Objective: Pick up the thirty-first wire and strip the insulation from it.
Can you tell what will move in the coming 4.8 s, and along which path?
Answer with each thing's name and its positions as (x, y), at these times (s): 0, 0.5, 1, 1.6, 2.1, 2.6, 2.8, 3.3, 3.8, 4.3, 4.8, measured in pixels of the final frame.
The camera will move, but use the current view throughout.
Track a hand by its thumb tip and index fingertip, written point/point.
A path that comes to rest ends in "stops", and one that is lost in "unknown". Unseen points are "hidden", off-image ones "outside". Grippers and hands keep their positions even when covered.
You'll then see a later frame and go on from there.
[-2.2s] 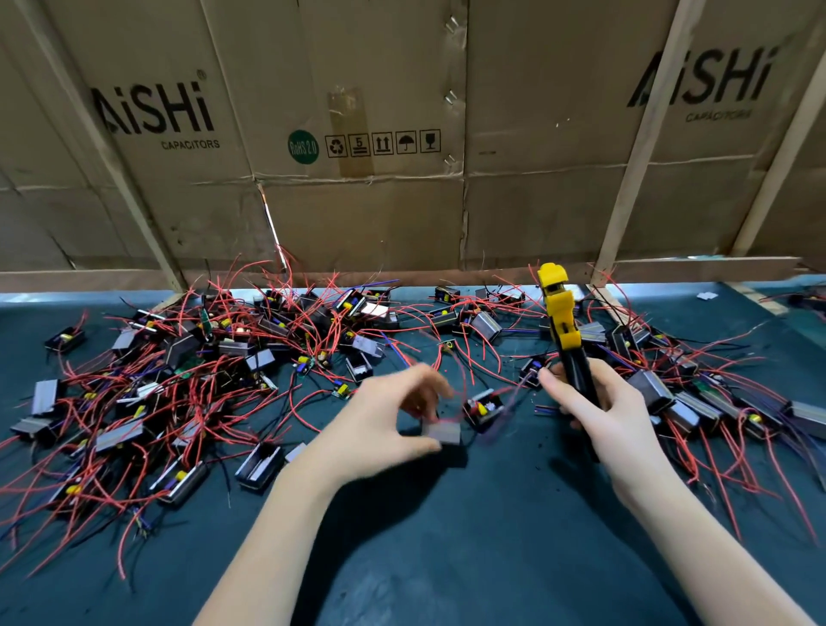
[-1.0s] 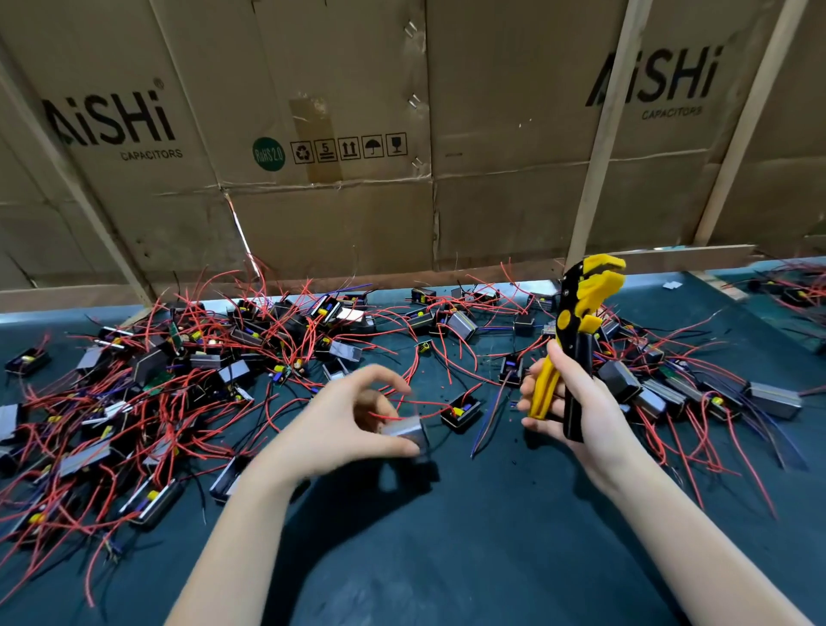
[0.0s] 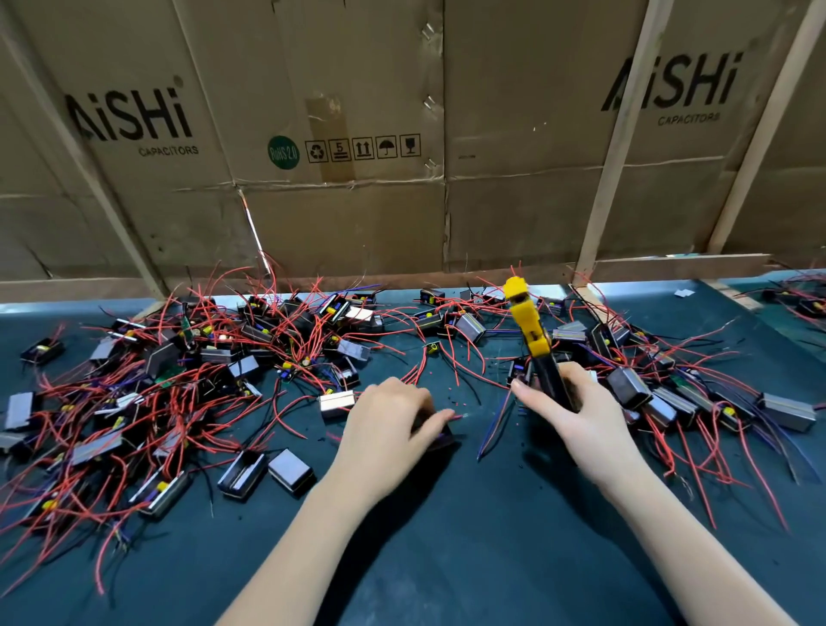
yellow and black wire stripper: (536, 342) (523, 366) (507, 383) (501, 385) (502, 383) (510, 375) (513, 379) (506, 384) (497, 385) (499, 383) (548, 333)
black module with yellow part and wires: (439, 436) (440, 440) (440, 434) (437, 436) (439, 435) (433, 436) (432, 435) (433, 437) (433, 436) (434, 439) (511, 349)
left hand: (450, 411)/(434, 414) (440, 420)/(445, 421) (437, 408)/(443, 414) (432, 406)/(439, 414) (433, 405)/(440, 412) (428, 408)/(433, 413) (426, 413)/(431, 409) (433, 415)/(434, 417) (430, 412)/(433, 417) (432, 411)/(433, 418) (490, 419)/(496, 369)
right hand: (511, 386)/(531, 389) (524, 408)/(570, 389) (520, 430)/(561, 403) (516, 431)/(556, 404) (518, 425)/(557, 410) (526, 416)/(568, 390) (528, 423)/(569, 395) (526, 431)/(563, 399) (519, 437)/(557, 416) (518, 420)/(556, 395) (529, 369)/(573, 348)

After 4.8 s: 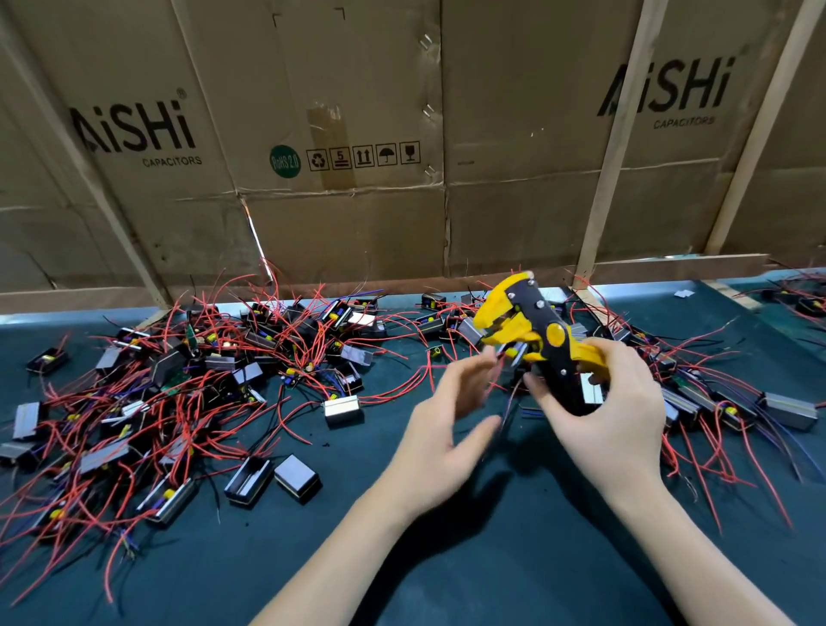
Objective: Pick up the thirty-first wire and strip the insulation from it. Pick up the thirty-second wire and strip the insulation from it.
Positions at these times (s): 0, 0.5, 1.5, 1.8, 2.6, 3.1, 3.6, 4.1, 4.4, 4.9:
yellow and black wire stripper: (549, 336) (553, 335) (546, 340) (542, 341) (537, 343) (536, 344) (537, 345) (534, 347) (533, 347) (515, 371)
silver-cased module with wires: (342, 410) (342, 410) (338, 414) (339, 422) (335, 446) (353, 448) (338, 450) (333, 432) (347, 443) (377, 470)
left hand: (493, 422)/(498, 372) (269, 362)/(260, 336) (356, 419)/(353, 420) (362, 407)/(337, 423) (361, 410)/(337, 401) (377, 395)/(375, 373) (321, 361)/(291, 350) (333, 365)/(314, 371) (374, 386)/(363, 385) (418, 381)/(418, 387)
right hand: (531, 371)/(574, 350) (527, 382)/(542, 364) (522, 385)/(542, 368) (520, 389)/(539, 369) (516, 394)/(537, 371) (515, 394)/(536, 371) (516, 395)/(537, 371) (513, 397)/(534, 373) (513, 400)/(537, 374) (515, 415)/(557, 387)

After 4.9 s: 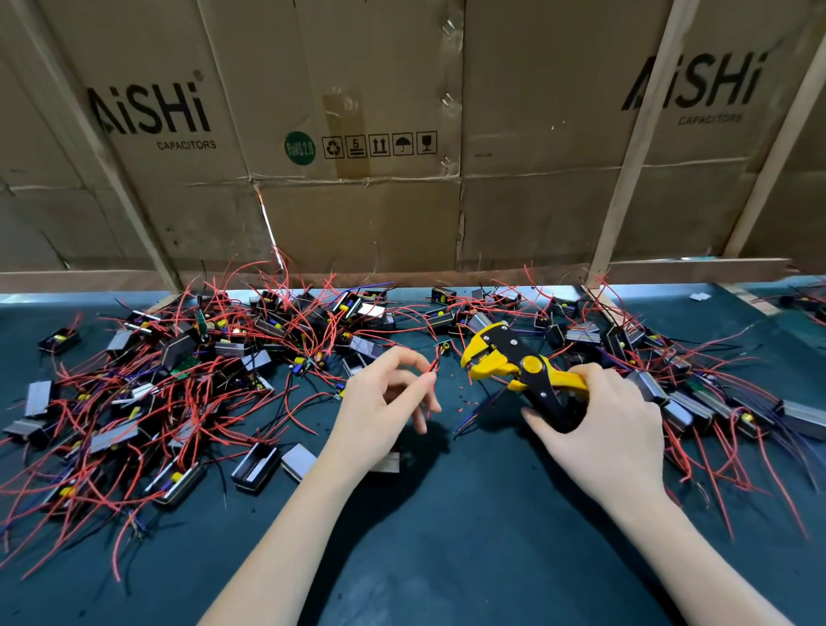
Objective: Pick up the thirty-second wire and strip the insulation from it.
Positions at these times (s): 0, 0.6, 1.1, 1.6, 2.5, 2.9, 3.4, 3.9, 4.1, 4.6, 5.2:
yellow and black wire stripper: (527, 368) (525, 372) (525, 372) (516, 376) (514, 376) (515, 375) (507, 379) (531, 367) (524, 365) (515, 371) (513, 373)
silver-cased module with wires: (385, 462) (397, 472) (394, 476) (389, 477) (387, 478) (385, 477) (385, 477) (391, 471) (395, 469) (403, 478) (406, 479)
left hand: (428, 375)/(428, 381) (458, 402)/(448, 407) (459, 413)/(453, 418) (441, 405)/(438, 421) (442, 406)/(436, 424) (442, 408)/(435, 428) (445, 408)/(437, 426) (430, 366)/(418, 402) (434, 382)/(421, 404) (442, 385)/(437, 417) (441, 382)/(439, 416)
right hand: (525, 413)/(569, 386) (521, 412)/(562, 387) (525, 414)/(567, 388) (525, 420)/(563, 389) (524, 415)/(562, 399) (526, 415)/(562, 399) (520, 422)/(557, 407) (535, 407)/(578, 379) (526, 407)/(569, 376) (520, 412)/(559, 380) (522, 412)/(557, 395)

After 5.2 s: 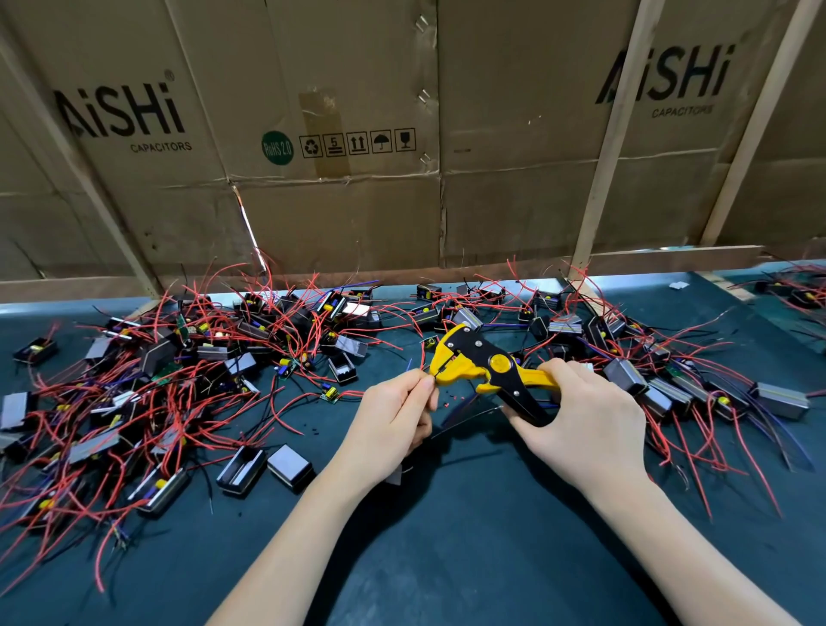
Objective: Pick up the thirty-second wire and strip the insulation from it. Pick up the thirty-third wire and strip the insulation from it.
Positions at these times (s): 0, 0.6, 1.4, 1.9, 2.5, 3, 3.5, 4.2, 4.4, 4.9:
yellow and black wire stripper: (497, 367) (511, 357) (585, 315) (604, 308) (537, 336) (532, 337) stops
silver-cased module with wires: (392, 475) (386, 475) (425, 475) (558, 386) hidden hidden hidden hidden hidden hidden
ribbed grey module with wires: hidden hidden hidden hidden hidden hidden (253, 386) (276, 379) (337, 442) (339, 436)
left hand: (425, 378)/(425, 411) (449, 390)/(430, 415) (444, 459)/(418, 458) (465, 429)/(482, 367) (267, 373)/(256, 350) (245, 381)/(224, 361) (281, 383)/(258, 386) (318, 373)/(301, 353) (338, 408)/(319, 382) (370, 455)/(365, 428)
right hand: (506, 404)/(540, 386) (512, 395)/(554, 370) (549, 348)/(575, 341) (562, 339)/(597, 330) (511, 387)/(525, 364) (507, 389)/(523, 368) (503, 393)/(522, 369) (506, 390)/(523, 367) (501, 385)/(525, 365) (498, 389)/(521, 368)

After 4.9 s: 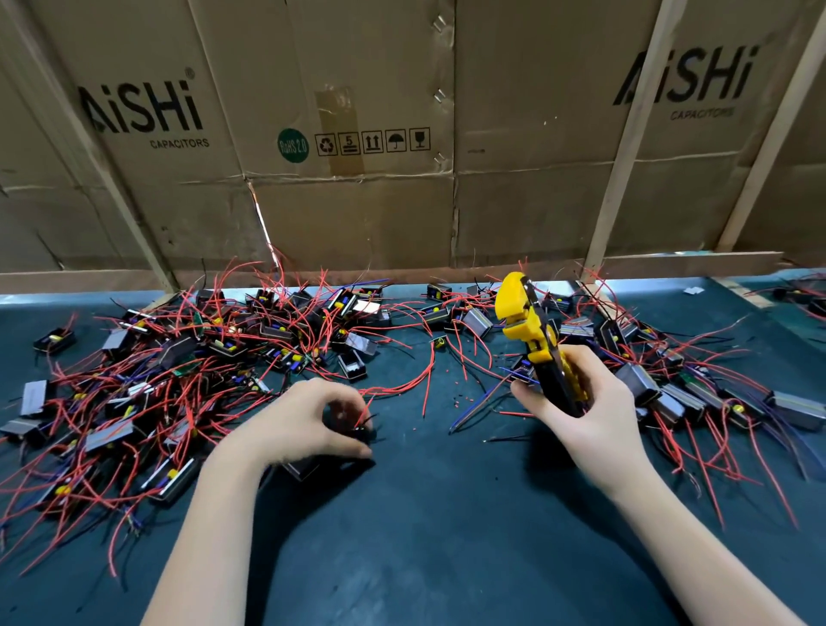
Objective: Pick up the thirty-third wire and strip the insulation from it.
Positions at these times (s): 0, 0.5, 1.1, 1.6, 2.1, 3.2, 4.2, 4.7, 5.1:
yellow and black wire stripper: (541, 339) (522, 372) (494, 387) (493, 387) (495, 384) (498, 384) (495, 386) (495, 388) (500, 380)
ribbed grey module with wires: (348, 432) (410, 442) (413, 444) (415, 442) (417, 444) (415, 445) (422, 446) (419, 445) (416, 451)
left hand: (379, 452)/(374, 425) (431, 415)/(435, 421) (434, 416)/(413, 392) (435, 409)/(409, 395) (436, 412)/(412, 399) (439, 414)/(417, 402) (445, 415)/(418, 404) (443, 415)/(415, 403) (444, 421)/(427, 410)
right hand: (509, 390)/(533, 369) (532, 417)/(571, 388) (510, 430)/(543, 399) (507, 431)/(540, 404) (516, 438)/(554, 424) (514, 429)/(549, 396) (510, 432)/(545, 401) (509, 434)/(546, 417) (508, 417)/(547, 390)

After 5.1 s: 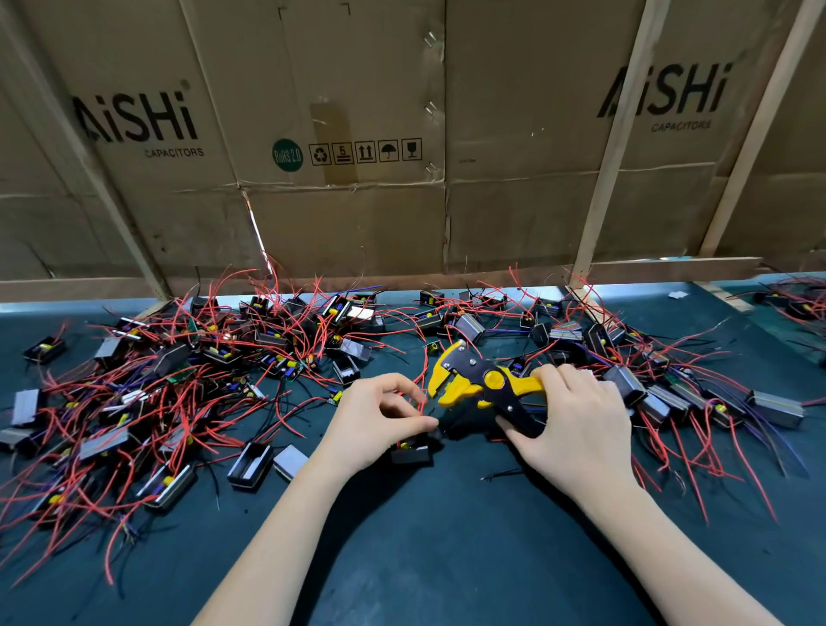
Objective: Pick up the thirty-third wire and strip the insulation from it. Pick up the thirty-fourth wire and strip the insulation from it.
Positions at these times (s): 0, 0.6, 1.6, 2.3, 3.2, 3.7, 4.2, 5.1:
yellow and black wire stripper: (492, 383) (604, 315) (518, 369) (519, 368) (519, 368) (514, 369) (498, 387) (558, 336)
ribbed grey module with wires: (410, 454) (586, 445) (609, 443) (609, 443) (609, 443) (609, 443) (609, 443) hidden
small yellow component with red wires: (338, 398) (338, 398) (338, 398) (297, 367) (289, 371) hidden hidden hidden
dark module with red wires: (170, 360) (170, 360) (170, 360) (170, 360) (176, 364) (353, 351) (397, 408) (406, 436)
left hand: (437, 425)/(421, 414) (499, 439)/(505, 372) (309, 372)/(308, 362) (309, 355)/(309, 353) (181, 369)/(151, 356) (358, 374)/(359, 356) (389, 372)/(382, 390) (410, 396)/(416, 397)
right hand: (500, 420)/(537, 393) (571, 348)/(610, 335) (498, 407)/(482, 417) (494, 408)/(482, 417) (477, 417)/(481, 416) (487, 414)/(482, 419) (482, 459)/(480, 450) (525, 387)/(554, 362)

